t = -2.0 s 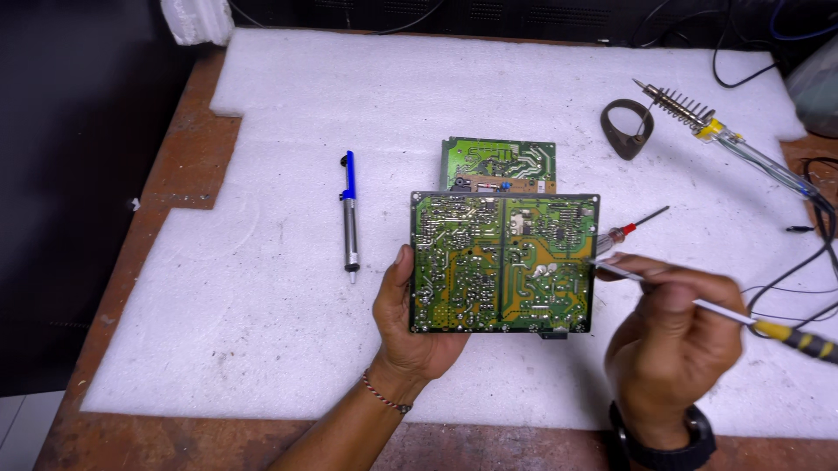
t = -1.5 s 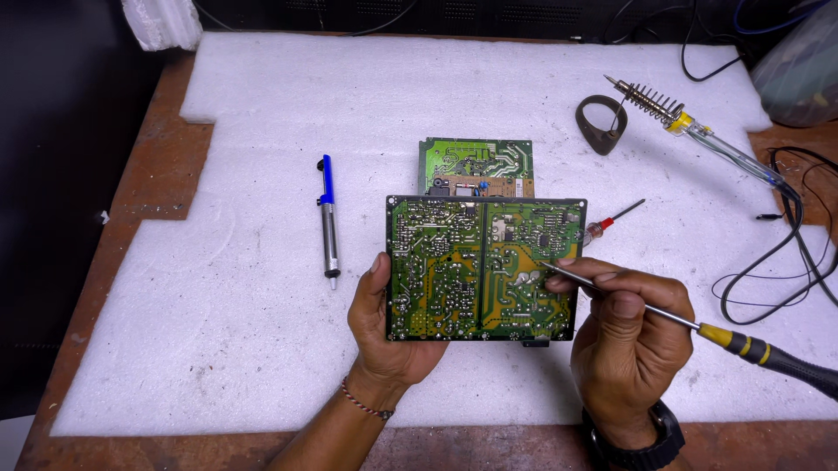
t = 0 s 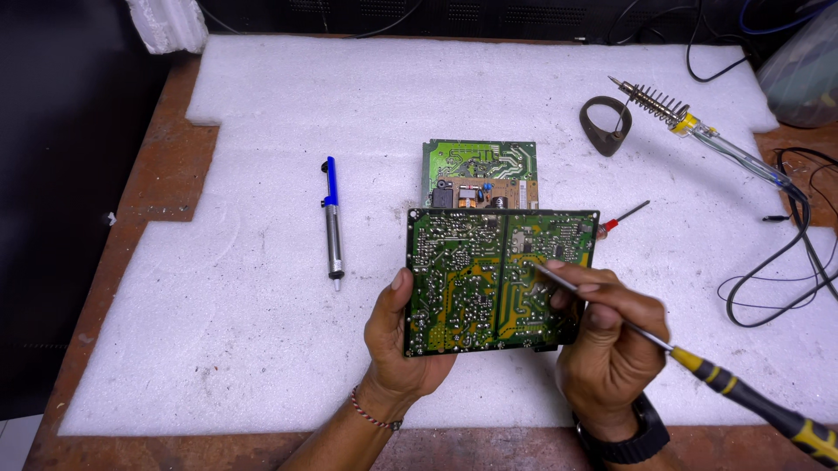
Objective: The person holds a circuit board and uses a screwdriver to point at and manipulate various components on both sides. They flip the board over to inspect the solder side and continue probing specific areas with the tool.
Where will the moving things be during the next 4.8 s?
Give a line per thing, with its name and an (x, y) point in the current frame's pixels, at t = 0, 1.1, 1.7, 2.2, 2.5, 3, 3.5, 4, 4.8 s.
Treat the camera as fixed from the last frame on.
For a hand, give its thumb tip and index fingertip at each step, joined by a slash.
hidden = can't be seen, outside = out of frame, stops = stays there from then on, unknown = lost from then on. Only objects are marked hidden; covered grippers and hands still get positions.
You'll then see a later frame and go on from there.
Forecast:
green circuit board with black border: (500, 280) (497, 278) (503, 283) (499, 280) (505, 284) (520, 295) (492, 272) stops
yellow and black screwdriver: (683, 357) (690, 343) (647, 362) (651, 347) (627, 378) (638, 372) (602, 385) (602, 386) (567, 408)
left hand: (405, 274)/(448, 249) (399, 267)/(445, 243) (404, 275)/(450, 248) (405, 276)/(449, 248) (412, 276)/(456, 253) (429, 286)/(476, 266) (410, 274)/(445, 251) (414, 282)/(441, 259) (412, 277)/(448, 249)
right hand: (604, 309)/(592, 301) (605, 301)/(590, 293) (571, 301)/(548, 291) (573, 299)/(552, 280) (545, 313)/(537, 296) (547, 309)/(549, 293) (515, 337)/(498, 323) (519, 335)/(501, 319) (493, 336)/(483, 325)

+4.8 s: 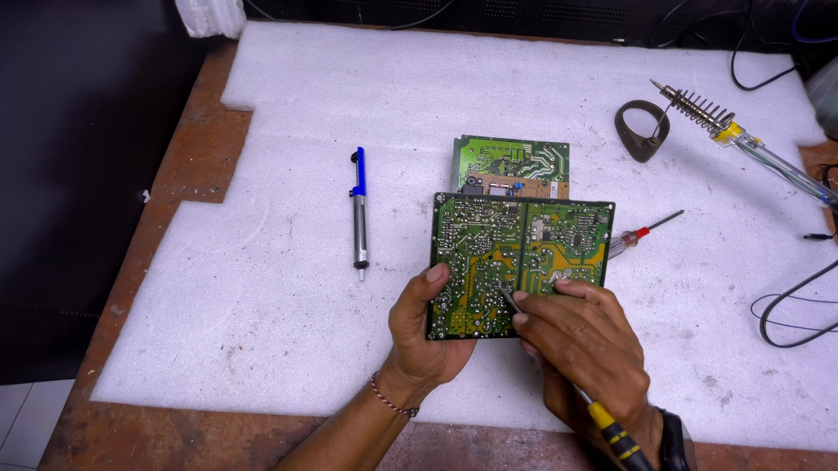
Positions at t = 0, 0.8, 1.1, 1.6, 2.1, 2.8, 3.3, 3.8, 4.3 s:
green circuit board with black border: (520, 267) (521, 268) (523, 268) (519, 267) (524, 272) (523, 270) (525, 273) (530, 277) (534, 279)
yellow and black screwdriver: (600, 413) (619, 392) (623, 392) (592, 422) (587, 415) (547, 446) (563, 435) (592, 421) (605, 399)
left hand: (442, 271)/(478, 245) (445, 269)/(479, 249) (447, 271)/(480, 252) (443, 268)/(480, 249) (457, 278)/(491, 249) (453, 274)/(478, 262) (456, 275)/(484, 258) (465, 283)/(495, 262) (471, 283)/(506, 261)
right hand: (525, 335)/(515, 323) (528, 345)/(510, 331) (530, 342)/(512, 331) (513, 356)/(496, 343) (498, 365)/(482, 340) (477, 371)/(468, 345) (488, 361)/(476, 335) (506, 359)/(493, 336) (514, 349)/(497, 330)

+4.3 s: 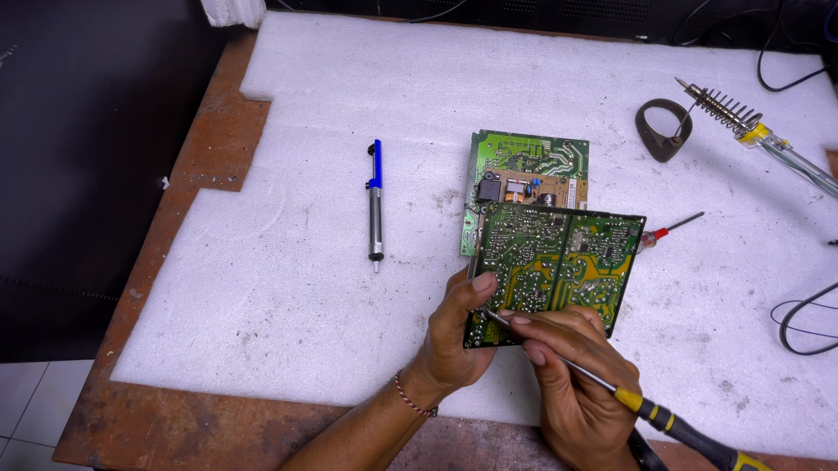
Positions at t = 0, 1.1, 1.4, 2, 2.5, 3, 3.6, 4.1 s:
green circuit board with black border: (555, 276) (541, 265) (534, 260) (534, 259) (542, 266) (543, 269) (551, 271) (536, 259)
yellow and black screwdriver: (627, 398) (655, 410) (653, 374) (657, 385) (818, 356) (792, 337) (788, 325) (687, 368)
left hand: (491, 278)/(526, 256) (457, 255)/(497, 231) (450, 248)/(493, 226) (450, 249)/(493, 225) (460, 264)/(490, 244) (468, 289)/(498, 250) (488, 281)/(505, 244) (477, 263)/(497, 236)
right hand: (535, 345)/(517, 325) (559, 346)/(543, 327) (561, 335)/(540, 332) (564, 338)/(540, 334) (720, 282)/(697, 279) (690, 275)/(666, 269) (691, 268)/(667, 261) (581, 308)/(580, 295)

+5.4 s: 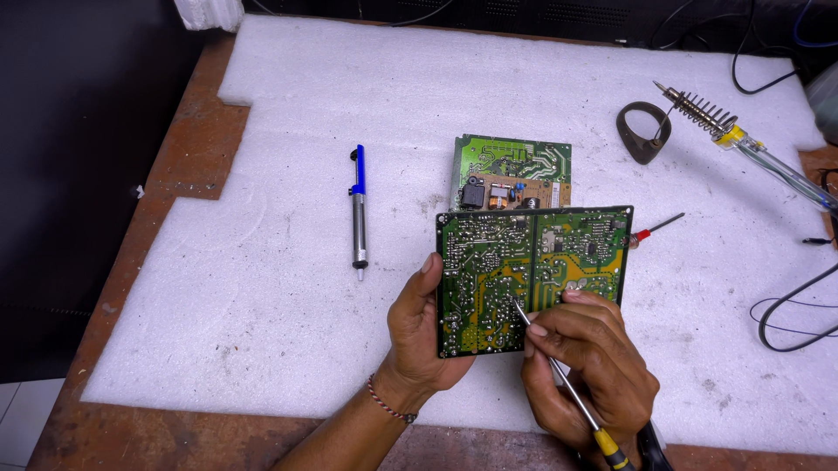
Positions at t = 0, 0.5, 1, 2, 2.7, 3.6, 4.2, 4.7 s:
yellow and black screwdriver: (604, 440) (603, 435) (608, 427) (602, 420) (619, 428) (594, 421) (717, 437) (634, 427)
right hand: (531, 332)/(534, 338) (528, 334)/(525, 332) (526, 333)/(523, 331) (517, 334)/(516, 326) (536, 331)/(539, 319) (517, 327)/(516, 318) (665, 330)/(675, 304) (569, 332)/(568, 305)

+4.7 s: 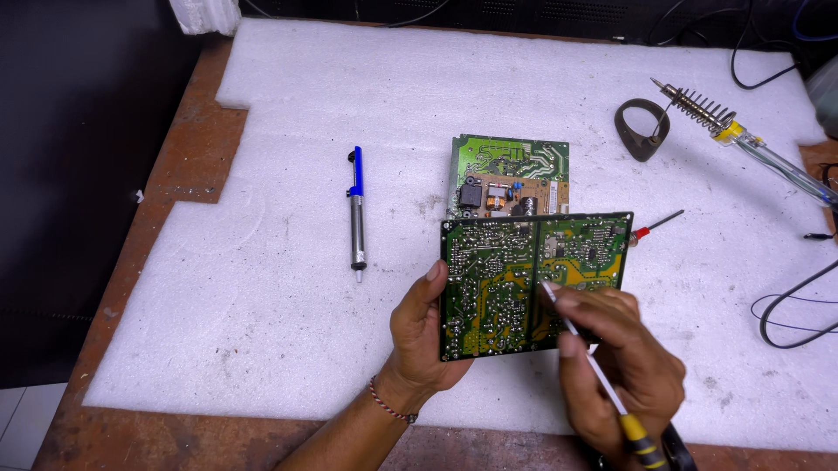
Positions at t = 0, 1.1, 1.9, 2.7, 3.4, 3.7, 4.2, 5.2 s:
green circuit board with black border: (534, 285) (547, 298) (542, 292) (550, 299) (550, 303) (551, 302) (528, 281) (529, 286)
yellow and black screwdriver: (631, 427) (635, 401) (645, 393) (617, 419) (606, 431) (591, 430) (727, 397) (811, 340)
left hand: (441, 269)/(482, 248) (459, 274)/(502, 263) (454, 269)/(495, 252) (459, 279)/(507, 260) (457, 282)/(506, 264) (458, 280)/(509, 263) (434, 256)/(474, 238) (432, 257)/(467, 240)
right hand: (565, 332)/(565, 304) (541, 314)/(544, 309) (552, 310)/(561, 306) (530, 323)/(537, 323) (530, 330)/(537, 327) (523, 325)/(527, 326) (642, 295)/(651, 291) (691, 284)/(668, 281)

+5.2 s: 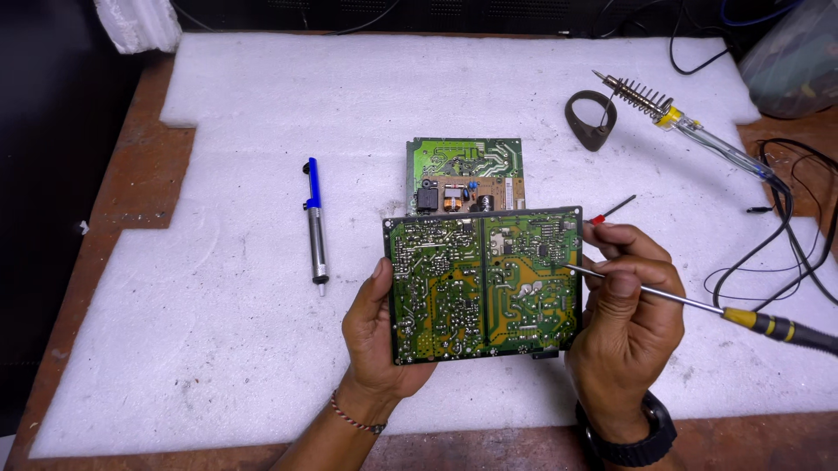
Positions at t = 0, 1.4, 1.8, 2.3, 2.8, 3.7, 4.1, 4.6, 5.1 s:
green circuit board with black border: (484, 285) (494, 295) (495, 295) (495, 297) (496, 298) (404, 229) (428, 234) (438, 244) (438, 236)
yellow and black screwdriver: (737, 317) (713, 290) (696, 290) (705, 296) (701, 283) (638, 184) (620, 191) (652, 206) (652, 206)
clear-handled screwdriver with red collar: (598, 218) (598, 218) (598, 218) (598, 218) (598, 218) (598, 218) (598, 218) (581, 229) (578, 233)
left hand: (386, 265)/(421, 245) (397, 277)/(435, 259) (398, 275)/(435, 256) (396, 277)/(432, 258) (398, 278)/(437, 259) (307, 236)/(346, 201) (334, 236)/(369, 207) (347, 236)/(384, 208) (345, 238)/(389, 209)
right hand: (627, 272)/(609, 270) (601, 261)/(575, 264) (585, 264)/(564, 263) (602, 266)/(581, 266) (599, 262)/(574, 262) (615, 229)/(637, 288) (615, 230)/(644, 264) (599, 259)/(568, 219) (583, 240)/(573, 225)

